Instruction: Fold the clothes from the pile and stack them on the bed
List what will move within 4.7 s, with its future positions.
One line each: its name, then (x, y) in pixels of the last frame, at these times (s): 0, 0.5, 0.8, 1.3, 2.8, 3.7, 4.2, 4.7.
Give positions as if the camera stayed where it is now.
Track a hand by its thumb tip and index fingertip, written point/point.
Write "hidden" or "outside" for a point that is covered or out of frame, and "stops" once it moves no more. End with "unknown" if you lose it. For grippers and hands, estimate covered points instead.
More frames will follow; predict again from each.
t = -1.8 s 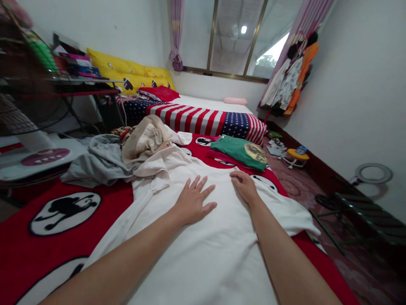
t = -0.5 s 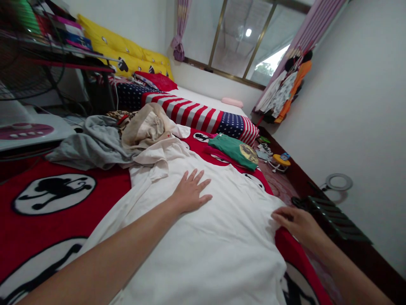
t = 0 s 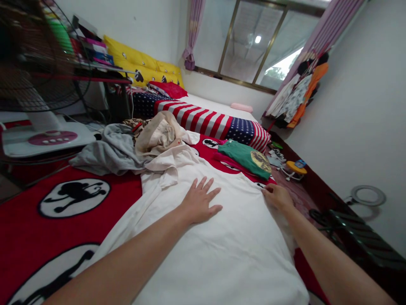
white Popeye T-shirt: (213, 233) (212, 232) (208, 238) (199, 236) (200, 237) (199, 250) (199, 256) (206, 268)
right hand: (265, 190)/(264, 190) (229, 186)/(230, 177) (222, 198)/(222, 188) (220, 203)/(219, 193) (219, 203)/(219, 193) (219, 203)/(219, 193) (215, 201)/(214, 197) unknown

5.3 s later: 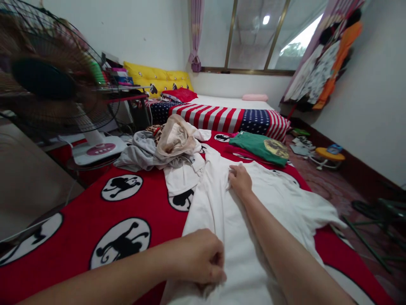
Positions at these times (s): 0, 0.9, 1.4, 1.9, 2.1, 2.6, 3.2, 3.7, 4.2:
white Popeye T-shirt: (238, 229) (235, 220) (237, 218) (237, 212) (238, 211) (241, 221) (241, 224) (245, 229) (247, 228)
left hand: (225, 278)/(219, 278) (221, 193)/(218, 175) (224, 194)/(220, 180) (224, 196)/(221, 175) (225, 194)/(217, 174) (224, 193)/(215, 177) (222, 192)/(215, 177) (231, 207)/(230, 188) (232, 206)/(233, 187)
right hand: (231, 173)/(228, 166) (236, 171)/(235, 164) (246, 179)/(240, 177) (209, 152)/(212, 149) (215, 147)/(215, 153) (219, 161)/(220, 151) (227, 282)/(209, 283) (295, 214)/(292, 209) (326, 198)/(323, 197)

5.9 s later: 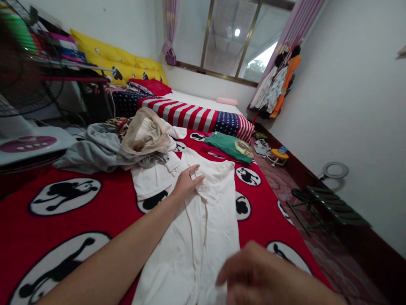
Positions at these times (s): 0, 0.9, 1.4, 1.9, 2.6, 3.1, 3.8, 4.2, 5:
white Popeye T-shirt: (197, 225) (205, 212) (201, 216) (198, 232) (200, 231) (211, 185) (216, 167) (206, 229) (205, 233)
left hand: (204, 177)/(200, 166) (199, 182)/(199, 165) (203, 177)/(204, 168) (206, 187)/(202, 172) (131, 294)/(160, 287) (193, 172)/(191, 174) (197, 155)/(191, 133) (140, 286)/(158, 268) (222, 191)/(232, 181)
right hand: (227, 291)/(217, 283) (234, 162)/(233, 164) (209, 174)/(207, 165) (206, 184)/(206, 173) outside (236, 178)/(234, 182) (243, 175)/(241, 162) (263, 259)/(251, 249) (226, 197)/(232, 187)

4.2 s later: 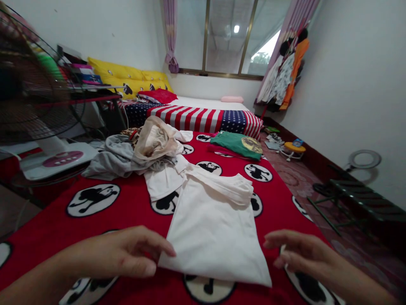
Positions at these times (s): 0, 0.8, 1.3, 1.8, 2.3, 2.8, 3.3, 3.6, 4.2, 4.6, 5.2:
left hand: (156, 278)/(171, 264) (230, 190)/(239, 180) (235, 168)/(231, 172) (192, 179)/(194, 170) (194, 177)/(198, 178) (197, 165)/(193, 168) (200, 175)/(196, 162) (203, 177)/(202, 162) (189, 196)/(198, 189) (199, 173)/(192, 169) (194, 178)/(194, 164)
right hand: (276, 258)/(264, 248) (234, 196)/(240, 185) (216, 215)/(217, 217) (225, 204)/(222, 207) (225, 206)/(221, 209) (234, 193)/(233, 195) (240, 192)/(241, 189) (246, 183)/(241, 176) (255, 223)/(247, 222) (240, 193)/(240, 183) (237, 201)/(236, 191)

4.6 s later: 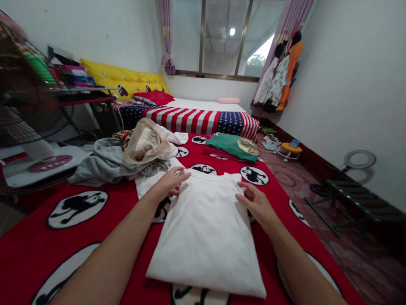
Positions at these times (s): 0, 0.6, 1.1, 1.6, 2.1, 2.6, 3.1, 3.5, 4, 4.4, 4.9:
white Popeye T-shirt: (207, 230) (206, 231) (209, 239) (206, 238) (206, 238) (206, 237) (207, 233) (207, 233) (208, 238) stops
left hand: (193, 176)/(186, 171) (187, 181)/(187, 166) (224, 244)/(234, 235) (207, 190)/(213, 182) (209, 197)/(211, 196) (210, 179)/(211, 169) (191, 180)/(186, 172) (192, 176)/(193, 167) (216, 201)/(219, 170) (210, 198)/(213, 200) (220, 205)/(214, 196)
right hand: (234, 196)/(235, 185) (232, 205)/(231, 194) (231, 200)/(233, 177) (229, 209)/(214, 204) (224, 209)/(219, 186) (228, 198)/(226, 200) (240, 191)/(240, 179) (237, 195)/(237, 184) (229, 193)/(226, 189) (238, 192)/(238, 191) (250, 196)/(251, 195)

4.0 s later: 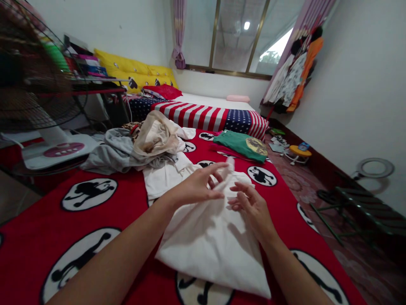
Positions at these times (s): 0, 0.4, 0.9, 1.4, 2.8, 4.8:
white Popeye T-shirt: (214, 233) (215, 232) (216, 235) (216, 233) (211, 226) hidden
left hand: (224, 197)/(228, 167) (218, 194)/(220, 196) (228, 202)/(222, 192) (220, 177)/(217, 175) (190, 166)/(186, 158) (171, 154)/(178, 154)
right hand: (238, 191)/(234, 186) (247, 191)/(246, 189) (260, 195)/(260, 195) (247, 200)/(243, 183) (245, 192)/(245, 185) unknown

